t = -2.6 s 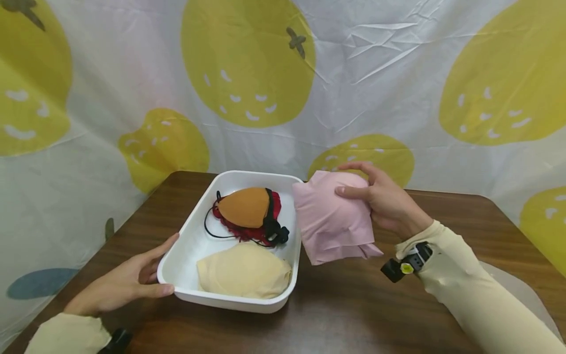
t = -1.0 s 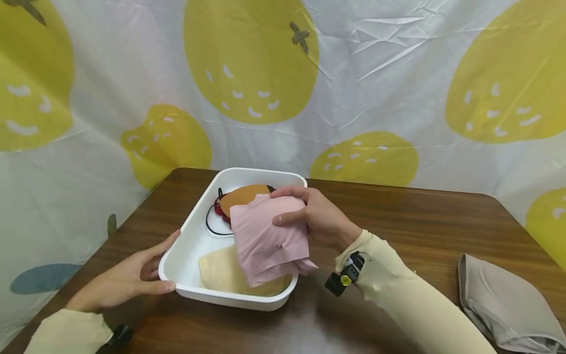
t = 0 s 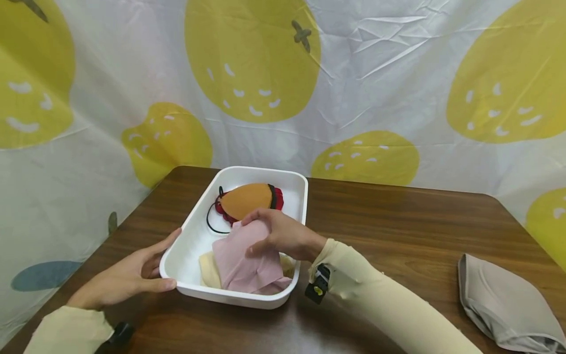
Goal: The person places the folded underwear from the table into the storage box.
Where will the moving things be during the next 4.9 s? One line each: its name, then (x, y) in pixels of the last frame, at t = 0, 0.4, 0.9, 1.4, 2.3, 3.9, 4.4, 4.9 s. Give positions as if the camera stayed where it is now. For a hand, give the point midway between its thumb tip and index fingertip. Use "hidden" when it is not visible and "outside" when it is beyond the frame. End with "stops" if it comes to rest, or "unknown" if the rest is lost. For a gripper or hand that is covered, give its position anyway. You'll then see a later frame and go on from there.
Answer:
right hand: (251, 237) (250, 245) (250, 247) (252, 248) (291, 230) (455, 254) (495, 267) (502, 278)

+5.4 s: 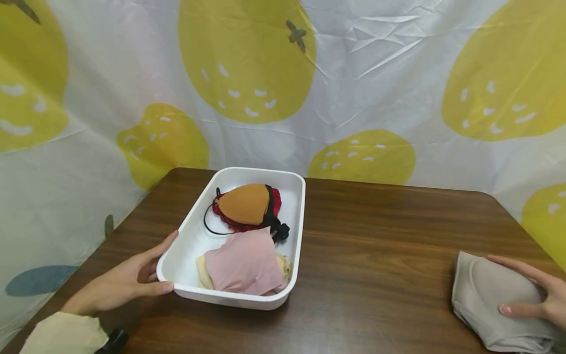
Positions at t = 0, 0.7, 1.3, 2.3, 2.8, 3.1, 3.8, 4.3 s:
folded gray bra: (501, 302) (476, 288) (438, 263) (354, 223) (334, 211) (318, 205) (261, 213) hidden
right hand: (482, 268) (468, 260) (436, 235) (354, 198) (338, 188) (327, 182) (276, 194) unknown

